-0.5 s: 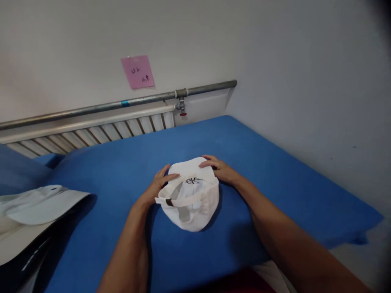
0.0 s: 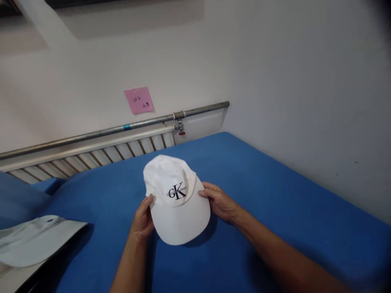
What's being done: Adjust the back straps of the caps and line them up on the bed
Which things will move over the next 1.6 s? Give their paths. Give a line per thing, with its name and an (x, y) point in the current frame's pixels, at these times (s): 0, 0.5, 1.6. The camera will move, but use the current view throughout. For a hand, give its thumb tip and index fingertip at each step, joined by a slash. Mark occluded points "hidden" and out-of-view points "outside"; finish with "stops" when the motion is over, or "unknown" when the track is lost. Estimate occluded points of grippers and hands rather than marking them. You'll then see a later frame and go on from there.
white cap with CK logo: (175, 198) (179, 205) (190, 215)
left hand: (154, 195)/(161, 191) (157, 203)/(164, 197) (168, 197)/(178, 195)
right hand: (199, 194)/(193, 188) (201, 185)/(195, 184) (216, 175)/(192, 190)

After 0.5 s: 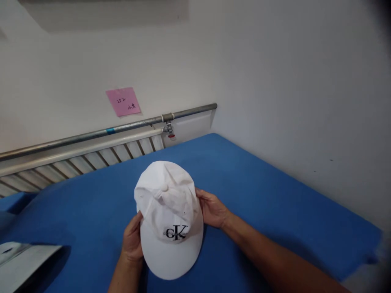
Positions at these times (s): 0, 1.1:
white cap with CK logo: (169, 216) (181, 226)
left hand: (145, 215)/(151, 209) (155, 208)/(167, 207)
right hand: (192, 191)/(185, 191) (207, 179)/(182, 197)

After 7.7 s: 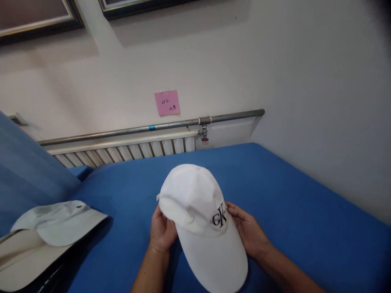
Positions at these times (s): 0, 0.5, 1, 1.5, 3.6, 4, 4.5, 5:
white cap with CK logo: (200, 221) (202, 214) (181, 209) (184, 208) (261, 149) stops
white cap with small dark emblem: (61, 221) (61, 221) (61, 221) (61, 221) (61, 221) (61, 221) (50, 228) (147, 174)
right hand: (226, 209)/(221, 204) (227, 206)/(222, 202) (217, 220)/(215, 217) (219, 216)/(217, 212) (279, 177)/(276, 171) (219, 226)/(212, 224) (219, 226)/(214, 225) (225, 220)/(219, 218)

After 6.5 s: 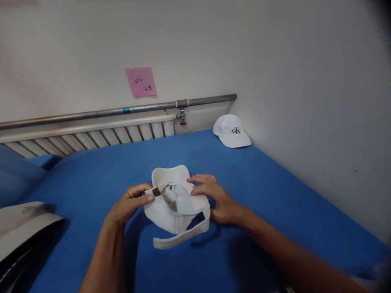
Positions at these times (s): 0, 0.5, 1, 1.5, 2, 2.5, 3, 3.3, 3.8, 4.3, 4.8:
white cap with small dark emblem: (175, 201) (174, 204) (178, 199) (177, 196) (181, 194) (182, 195) stops
left hand: (155, 197)/(156, 197) (163, 200)/(163, 201) (172, 196)/(173, 195) (168, 198)/(168, 196) (170, 197)/(169, 198) (171, 197)/(170, 198) (173, 198)/(172, 199) stops
right hand: (196, 208)/(192, 198) (189, 216)/(187, 214) (184, 190)/(185, 199) (182, 194)/(182, 199) (182, 196)/(181, 201) (181, 198)/(179, 202) (181, 200)/(182, 204) (181, 198)/(181, 202) (180, 196)/(183, 201) (179, 198)/(180, 204) (179, 201)/(181, 205)

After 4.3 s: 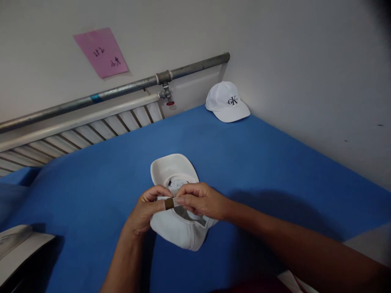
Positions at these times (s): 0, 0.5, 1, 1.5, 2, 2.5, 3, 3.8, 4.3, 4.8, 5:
left hand: (171, 201)/(169, 197) (171, 201)/(168, 199) (172, 206)/(170, 201) (173, 208)/(170, 202) (175, 209)/(172, 203) (178, 210)/(174, 204) (172, 205)/(170, 204) (166, 215)/(161, 218) (167, 216)/(160, 220) (169, 208)/(171, 199) (171, 206)/(173, 208)
right hand: (176, 200)/(179, 206) (176, 204)/(180, 206) (181, 208)/(182, 210) (183, 211)/(183, 213) (184, 211)/(187, 215) (184, 210)/(185, 213) (182, 217)/(187, 213) (176, 212)/(188, 215) (175, 209)/(187, 215) (188, 192)/(195, 196) (190, 192)/(184, 189)

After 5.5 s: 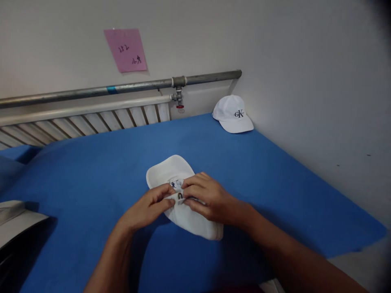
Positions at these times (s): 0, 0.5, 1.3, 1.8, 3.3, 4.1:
left hand: (175, 201)/(176, 203) (174, 200)/(180, 194) (179, 200)/(176, 185) (183, 202)/(179, 186) (182, 203)/(186, 196) (188, 211)/(183, 215)
right hand: (187, 200)/(182, 199) (185, 205)/(185, 206) (191, 196)/(195, 201) (192, 199)/(195, 205) (194, 199)/(191, 195) (197, 211)/(195, 208)

